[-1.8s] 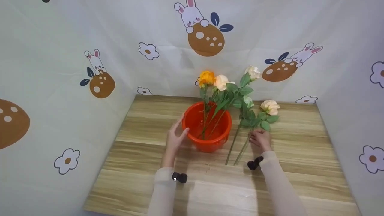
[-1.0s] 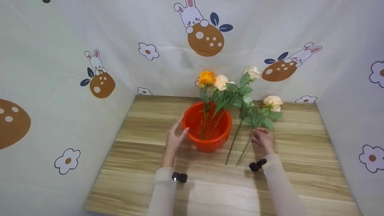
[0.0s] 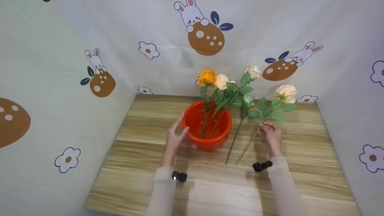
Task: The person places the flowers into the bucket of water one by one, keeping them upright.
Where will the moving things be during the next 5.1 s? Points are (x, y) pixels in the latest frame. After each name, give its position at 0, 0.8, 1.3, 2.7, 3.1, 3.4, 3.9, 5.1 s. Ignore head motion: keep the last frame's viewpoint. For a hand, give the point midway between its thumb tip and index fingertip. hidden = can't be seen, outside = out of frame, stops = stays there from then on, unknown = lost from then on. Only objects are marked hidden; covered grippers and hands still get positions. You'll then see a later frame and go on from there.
peach rose with leafy stem: (265, 118) (270, 111) (272, 105) (262, 90) (248, 96) (245, 102) (238, 106) (230, 110)
right hand: (259, 126) (263, 118) (265, 113) (254, 97) (242, 102) (238, 107) (232, 112) (227, 117)

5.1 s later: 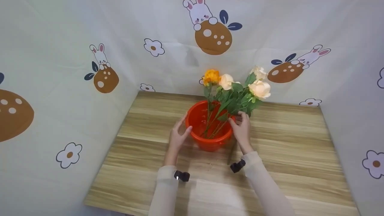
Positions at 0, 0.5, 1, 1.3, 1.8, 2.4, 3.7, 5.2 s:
pale green rose: (236, 140) (236, 140) (236, 140) (236, 140) (236, 140) (236, 140) (250, 131) (259, 130)
right hand: (231, 117) (233, 117) (239, 120) (241, 121) (243, 125) (241, 132) (236, 140) (247, 137)

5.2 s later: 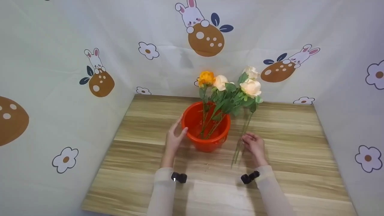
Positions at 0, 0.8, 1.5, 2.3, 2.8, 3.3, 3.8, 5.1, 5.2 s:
pale green rose: (247, 125) (265, 117) (275, 108) (271, 99) (267, 94) (259, 93) (250, 95) (234, 108) (232, 111)
right hand: (243, 137) (255, 129) (261, 123) (257, 115) (252, 111) (246, 107) (238, 109) (225, 116) (224, 117)

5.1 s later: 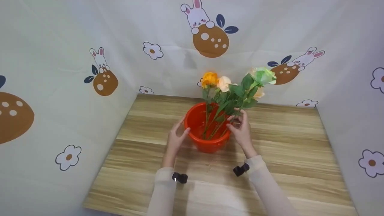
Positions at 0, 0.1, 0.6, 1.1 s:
pale green rose: (238, 109) (235, 112) (234, 120) (232, 119)

